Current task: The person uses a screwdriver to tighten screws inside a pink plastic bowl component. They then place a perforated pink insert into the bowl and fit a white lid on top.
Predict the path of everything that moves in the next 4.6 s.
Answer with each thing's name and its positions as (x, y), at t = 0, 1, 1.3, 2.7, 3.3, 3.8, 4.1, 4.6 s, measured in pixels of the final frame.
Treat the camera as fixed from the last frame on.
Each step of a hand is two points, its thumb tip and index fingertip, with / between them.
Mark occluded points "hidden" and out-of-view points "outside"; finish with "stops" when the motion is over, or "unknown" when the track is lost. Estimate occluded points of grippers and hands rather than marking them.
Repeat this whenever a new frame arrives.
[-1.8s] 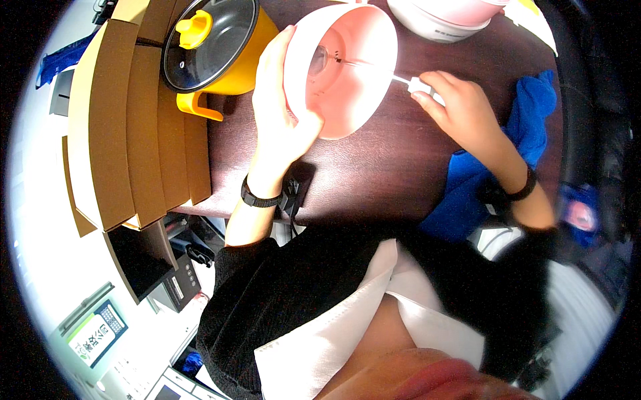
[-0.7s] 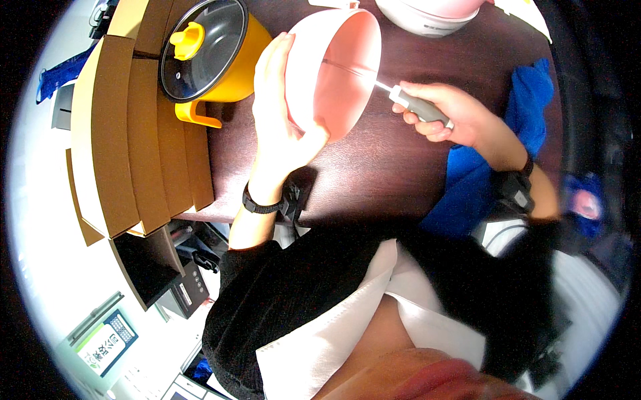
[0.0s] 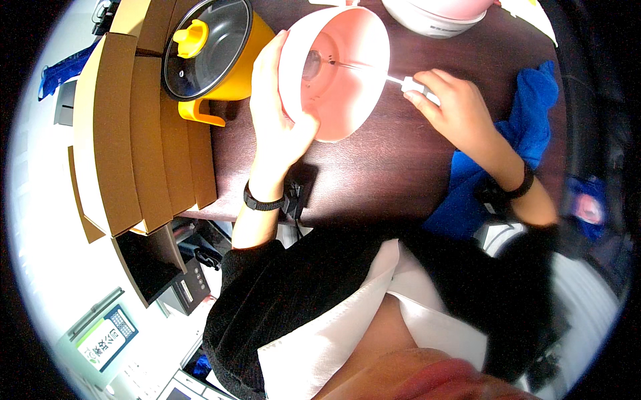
grey and white screwdriver: (406, 83) (395, 99) (401, 86) (399, 77) (399, 66) (389, 90) (393, 78) (386, 77)
left hand: (324, 94)/(278, 34) (316, 102)/(285, 35) (309, 102)/(282, 37) (304, 97)/(273, 34) (316, 99)/(277, 34) (316, 105)/(272, 37) (317, 101)/(269, 34) (307, 102)/(267, 34)
right hand: (410, 94)/(420, 84) (406, 91)/(402, 122) (402, 92)/(419, 94) (401, 88)/(417, 79) (403, 80)/(419, 68) (390, 79)/(394, 108) (393, 84)/(409, 81) (386, 81)/(402, 89)

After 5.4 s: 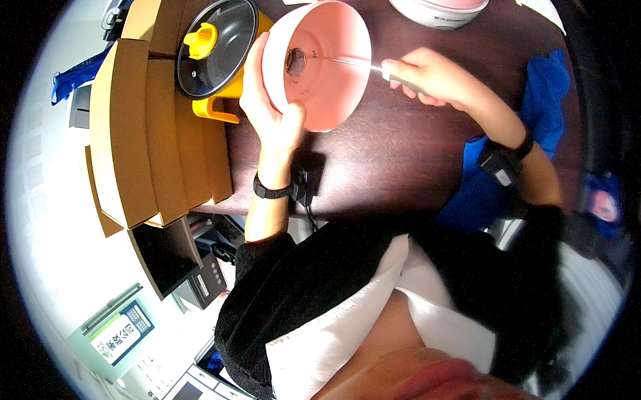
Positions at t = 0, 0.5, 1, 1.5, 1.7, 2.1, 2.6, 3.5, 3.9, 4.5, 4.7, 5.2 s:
pink plastic bowl: (317, 65) (315, 65) (320, 66) (322, 66) (328, 70) (328, 70) (328, 70) (325, 71) (324, 71) (334, 55) (335, 53) (350, 65)
grey and white screwdriver: (385, 71) (381, 84) (389, 75) (392, 73) (395, 74) (401, 75) (401, 72) (398, 76) (395, 82) (461, 68) (451, 77) (421, 110)
left hand: (294, 92)/(262, 36) (305, 86)/(259, 36) (311, 89)/(262, 35) (311, 86)/(265, 34) (313, 94)/(271, 35) (311, 92)/(271, 35) (311, 92)/(272, 35) (293, 97)/(270, 34) (294, 96)/(272, 35) (300, 76)/(266, 33) (302, 72)/(267, 36) (297, 61)/(304, 42)
right hand: (381, 64)/(398, 86) (386, 74)/(389, 105) (390, 85)/(407, 85) (396, 85)/(410, 79) (400, 86)/(414, 79) (405, 87)/(421, 81) (404, 84)/(420, 78) (393, 87)/(408, 86) (389, 90)/(407, 99) (469, 82)/(467, 81) (470, 82)/(470, 75) (474, 82)/(470, 84)

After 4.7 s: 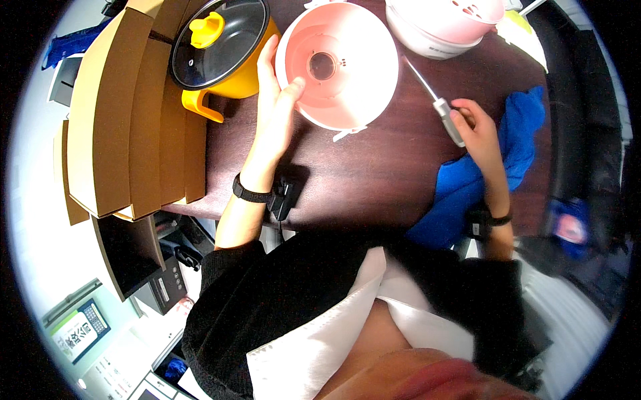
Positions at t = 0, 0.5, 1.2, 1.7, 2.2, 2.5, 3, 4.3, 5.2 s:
pink plastic bowl: (337, 66) (349, 80) (336, 59) (348, 55) (346, 51) (339, 48) (338, 52) hidden (314, 30)
grey and white screwdriver: (440, 104) (409, 173) stops
perforated pink steamer insert: (451, 15) (451, 15) (451, 15) (451, 15) (451, 15) (451, 15) (451, 15) (375, 58) (381, 81)
left hand: (303, 79)/(273, 37) (302, 67)/(306, 50) (261, 48)/(297, 34) (302, 58)/(299, 45) (310, 61)/(287, 33) (302, 62)/(280, 35) (316, 62)/(280, 32) (307, 105)/(279, 33) (329, 100)/(310, 50)
right hand: (452, 110)/(453, 105) (456, 111)/(451, 112) (465, 103)/(459, 108) (463, 106)/(456, 111) (457, 105)/(452, 107) (451, 104)/(448, 107) (446, 109)/(448, 105) (418, 111)/(417, 108) (398, 119)/(395, 106)

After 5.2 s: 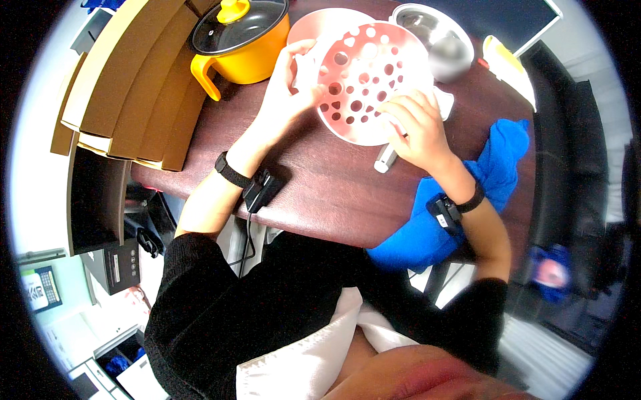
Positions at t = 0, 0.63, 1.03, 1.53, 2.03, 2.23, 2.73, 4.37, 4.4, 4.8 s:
perforated pink steamer insert: (373, 82) (375, 82) (376, 82) (376, 81) (377, 81) (377, 81) (377, 81) (337, 41) (337, 38) (348, 30)
right hand: (385, 124)/(383, 109) (385, 120)/(385, 112) (385, 120)/(385, 113) (384, 119)/(386, 115) (385, 119)/(387, 115) (385, 119)/(386, 114) (386, 120)/(386, 115) (402, 98)/(411, 76) (399, 101)/(408, 79) (380, 84)/(404, 53)

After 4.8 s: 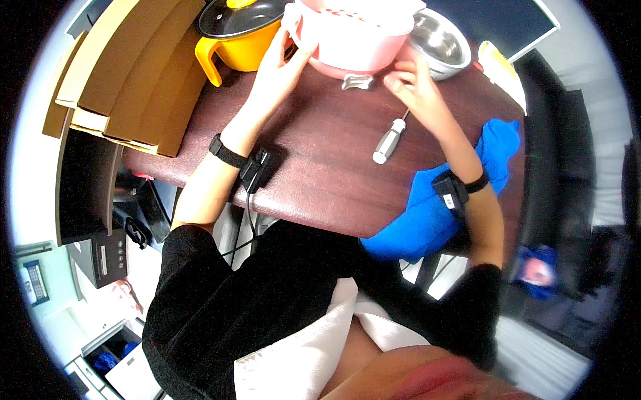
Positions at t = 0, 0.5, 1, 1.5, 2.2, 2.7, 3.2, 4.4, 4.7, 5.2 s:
pink plastic bowl: (346, 68) (355, 64) (358, 66) (351, 69) (368, 82) (360, 85) (357, 86) (352, 88) stops
left hand: (315, 40)/(305, 18) (314, 53)/(307, 35) (311, 57)/(313, 22) (298, 48)/(308, 31) (309, 52)/(314, 50) (294, 38)/(307, 40) (290, 36)/(301, 33) (296, 38)/(304, 33) stops
right hand: (382, 78)/(405, 51) (394, 42)/(407, 35) (387, 50)/(409, 9) (390, 56)/(390, 28) (445, 55)/(434, 33) (422, 59)/(420, 43) (445, 51)/(424, 54) (470, 73)/(429, 70) (465, 74)/(443, 76) (428, 88)/(442, 79)

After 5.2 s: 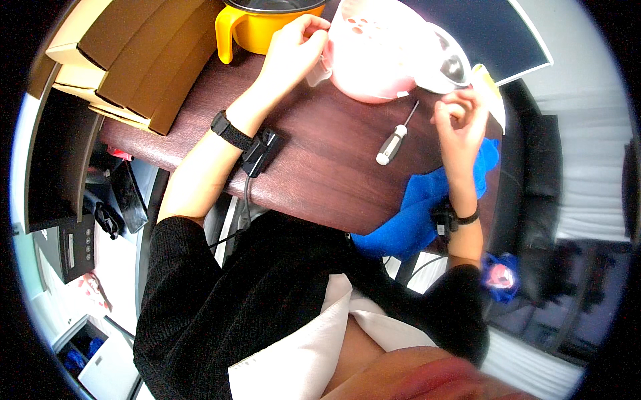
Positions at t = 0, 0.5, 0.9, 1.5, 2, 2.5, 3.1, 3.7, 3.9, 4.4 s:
pink plastic bowl: (373, 90) (373, 90) (373, 90) (373, 90) (373, 90) (375, 86) (386, 82) (393, 108) hidden hidden
perforated pink steamer insert: (380, 40) (381, 40) (380, 41) (383, 42) (372, 45) (377, 45) (386, 44) (391, 65) (388, 72) (396, 69)
left hand: (321, 33)/(326, 28) (323, 34)/(327, 28) (322, 34)/(327, 27) (326, 31)/(326, 29) (318, 32)/(315, 39) (321, 43)/(316, 33) (320, 42)/(312, 15) (306, 23)/(314, 27) (319, 42)/(321, 31) (357, 125)/(334, 23)
right hand: (439, 102)/(452, 97) (436, 104)/(449, 105) (429, 101)/(447, 96) (416, 118)/(425, 119) (427, 103)/(428, 120) (449, 90)/(430, 111) (449, 92)/(431, 111) (448, 92)/(430, 112) stops

